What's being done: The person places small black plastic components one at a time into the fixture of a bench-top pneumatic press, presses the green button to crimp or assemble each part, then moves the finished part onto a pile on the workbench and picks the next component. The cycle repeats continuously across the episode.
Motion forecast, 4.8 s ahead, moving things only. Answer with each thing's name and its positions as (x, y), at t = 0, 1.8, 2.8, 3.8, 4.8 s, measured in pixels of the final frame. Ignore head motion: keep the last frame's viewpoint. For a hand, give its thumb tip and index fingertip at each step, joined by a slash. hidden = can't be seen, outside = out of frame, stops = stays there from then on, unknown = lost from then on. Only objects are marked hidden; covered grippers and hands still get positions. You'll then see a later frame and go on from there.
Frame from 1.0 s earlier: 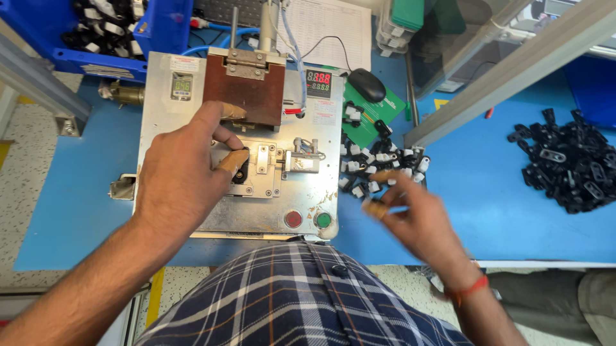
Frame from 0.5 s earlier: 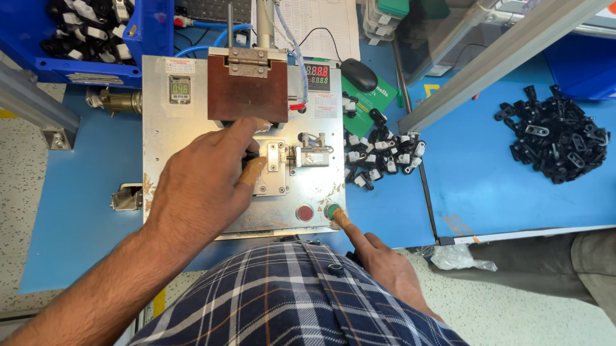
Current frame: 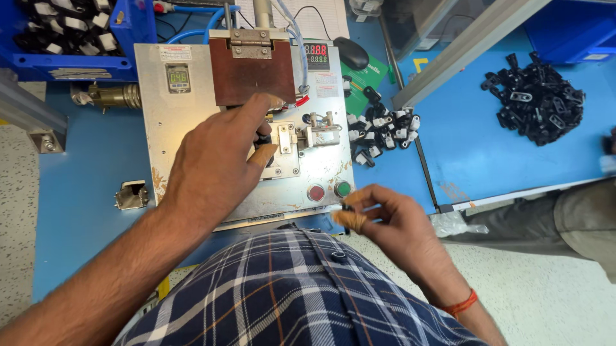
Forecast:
black plastic component with white clip: (264, 146) outside hidden hidden hidden
black plastic component with white clip: (347, 207) (267, 150) stops
left hand: (273, 151)/(272, 112) (86, 28)/outside (269, 136)/(268, 115) (273, 136)/(260, 100) (273, 137)/(267, 90)
right hand: (343, 221)/(346, 202) (314, 217)/(344, 179) (333, 235)/(351, 181) (389, 162)/(395, 153) (411, 132)/(399, 127)

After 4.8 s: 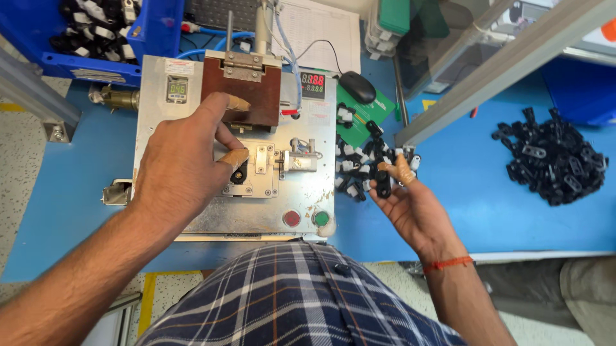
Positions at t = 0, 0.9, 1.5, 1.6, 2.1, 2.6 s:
black plastic component with white clip: (239, 171) (239, 171) (234, 168) (226, 173) (96, 142) hidden
black plastic component with white clip: (383, 183) (333, 208) (283, 233) (270, 222) (232, 167) (229, 165)
left hand: (238, 158)/(237, 112) (227, 170)/(222, 135) (229, 157)/(237, 125) (222, 128)/(230, 101) (81, 135)/(62, 92) (37, 18)/outside
right hand: (396, 173)/(385, 167) (298, 253)/(309, 229) (279, 225)/(296, 217) (264, 208)/(282, 204) (218, 149)/(230, 142) (261, 200)/(290, 185)

